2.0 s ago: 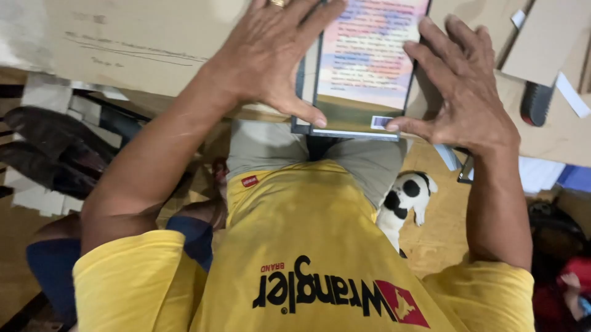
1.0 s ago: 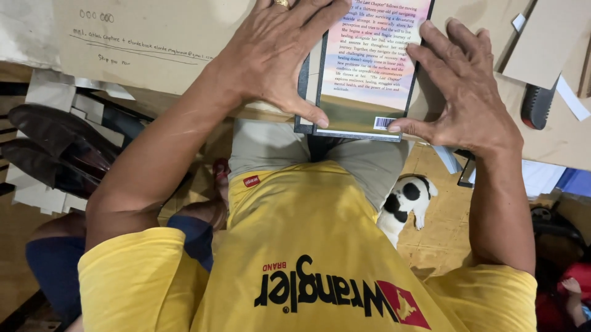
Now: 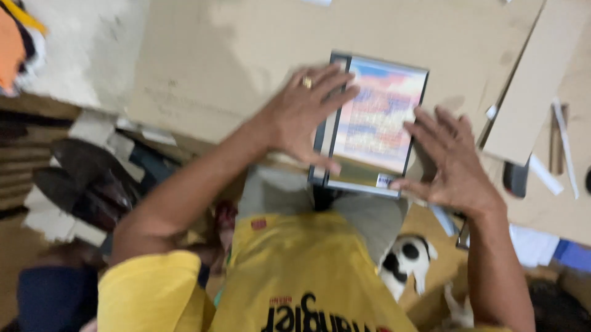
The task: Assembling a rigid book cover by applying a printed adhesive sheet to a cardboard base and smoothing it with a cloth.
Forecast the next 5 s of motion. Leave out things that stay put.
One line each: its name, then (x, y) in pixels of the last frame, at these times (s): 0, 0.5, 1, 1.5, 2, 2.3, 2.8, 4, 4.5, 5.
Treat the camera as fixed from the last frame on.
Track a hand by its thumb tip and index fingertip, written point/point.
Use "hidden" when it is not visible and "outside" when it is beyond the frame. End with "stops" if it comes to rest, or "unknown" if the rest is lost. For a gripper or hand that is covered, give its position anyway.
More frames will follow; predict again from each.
left hand: (342, 173)/(358, 86) (333, 178)/(358, 89) (330, 186)/(357, 88) (333, 187)/(358, 87) (338, 184)/(360, 84) (332, 188)/(364, 90) (336, 186)/(368, 86) (338, 184)/(363, 89) (334, 186)/(363, 88) (332, 182)/(363, 91)
right hand: (395, 192)/(404, 123) (395, 191)/(403, 128) (395, 193)/(401, 124) (394, 189)/(403, 126) (395, 189)/(406, 120) (404, 174)/(405, 124) (398, 183)/(404, 117) (356, 51)/(355, 51) (377, 182)/(385, 140) (384, 185)/(393, 146)

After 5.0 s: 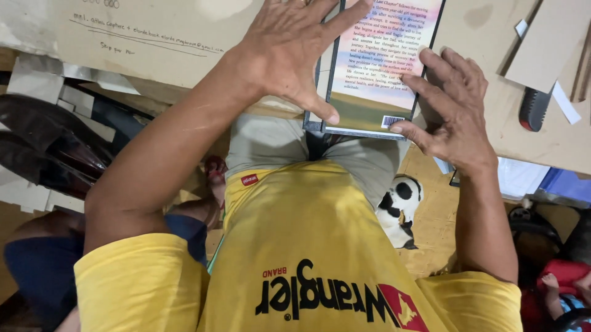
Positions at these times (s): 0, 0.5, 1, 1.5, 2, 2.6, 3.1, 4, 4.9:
printed adhesive cover sheet: (380, 53) (379, 52) (379, 54) (382, 53) (381, 51) (382, 53) (384, 50) (385, 40) (376, 31)
left hand: (331, 127)/(368, 3) (329, 130)/(367, 2) (329, 134)/(368, 6) (327, 131)/(369, 4) (327, 130)/(369, 3) (328, 132)/(368, 4) (330, 131)/(369, 3) (335, 125)/outside (330, 123)/(365, 2)
right hand: (392, 126)/(405, 77) (391, 127)/(405, 80) (391, 128)/(406, 80) (396, 124)/(407, 80) (401, 121)/(413, 72) (401, 119)/(412, 75) (397, 120)/(412, 72) (400, 48)/outside outside

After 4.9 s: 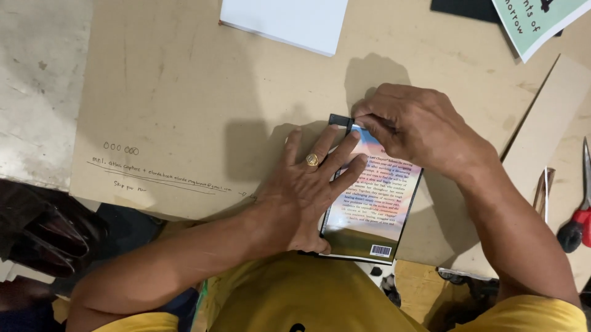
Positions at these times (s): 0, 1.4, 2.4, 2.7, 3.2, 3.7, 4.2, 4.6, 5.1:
printed adhesive cover sheet: (372, 192) (372, 190) (370, 195) (369, 196) (370, 195) (371, 202) (373, 207) (369, 208) (367, 211)
right hand: (361, 123)/(359, 116) (382, 120)/(378, 125) (355, 131)/(360, 140) (357, 131)/(360, 140) (357, 131)/(358, 142) (386, 125)/(378, 135) (333, 259)/(337, 261) (334, 256)/(343, 261) (321, 265)/(330, 270)

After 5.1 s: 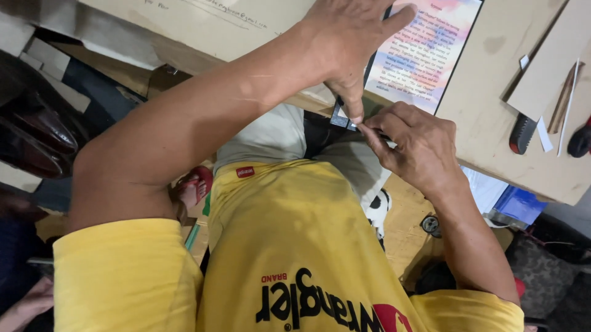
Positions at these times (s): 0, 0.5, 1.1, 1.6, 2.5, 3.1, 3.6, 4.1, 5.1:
left hand: (351, 124)/(411, 9) (348, 123)/(408, 9) (340, 104)/(414, 1) (345, 127)/(407, 16) (350, 123)/(411, 13) (338, 99)/(410, 7) (352, 125)/(415, 8) (351, 113)/(416, 12) (345, 105)/(411, 15)
right hand: (360, 122)/(370, 125) (356, 120)/(368, 123) (370, 120)/(374, 127) (364, 118)/(371, 119) (361, 120)/(374, 128) (354, 119)/(373, 128) (380, 134)/(377, 140) (364, 121)/(366, 125) (356, 118)/(362, 129)

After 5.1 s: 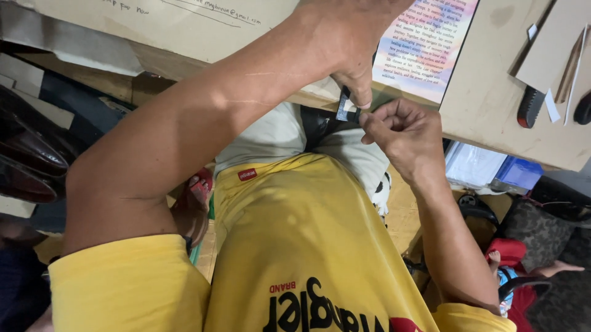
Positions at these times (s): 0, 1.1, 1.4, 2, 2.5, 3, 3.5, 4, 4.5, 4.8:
printed adhesive cover sheet: (417, 41) (419, 42) (421, 42) (420, 42) (427, 42) (430, 51) (426, 75) (441, 136) (452, 136) (446, 128)
black rigid book cover: (408, 41) (408, 41) (408, 41) (408, 41) (408, 41) (408, 41) (406, 76) (406, 102) (432, 87) (447, 87)
left hand: (349, 103)/outside (357, 111)/(415, 3) (354, 107)/(415, 7) (350, 101)/(415, 6) (355, 106)/outside (366, 111)/outside (366, 159)/(354, 136) (344, 120)/(344, 91) (369, 101)/(355, 56) (380, 105)/(368, 58)
right hand: (361, 115)/(369, 126) (372, 114)/(376, 114) (366, 115)/(372, 113) (381, 120)/(373, 113) (369, 115)/(373, 119) unknown

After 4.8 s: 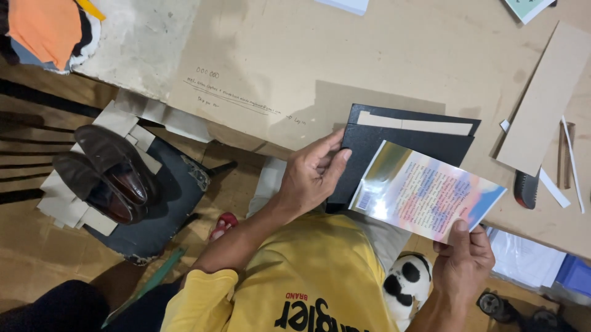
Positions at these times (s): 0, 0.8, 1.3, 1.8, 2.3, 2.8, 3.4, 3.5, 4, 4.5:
printed adhesive cover sheet: (428, 192) (400, 177) (410, 171) (397, 164) (393, 138) (389, 144) (386, 140) stops
black rigid book cover: (403, 152) (400, 137) stops
left hand: (346, 159)/(341, 130) (354, 153)/(349, 117) (365, 136)/(365, 112) (346, 133)/(355, 118) (428, 200)/(432, 177) (407, 201)/(427, 192) stops
right hand: (462, 223)/(457, 217) (441, 206)/(440, 201) (469, 189)/(461, 181) (455, 179)/(450, 176) (405, 202)/(412, 185) (414, 200)/(410, 194) stops

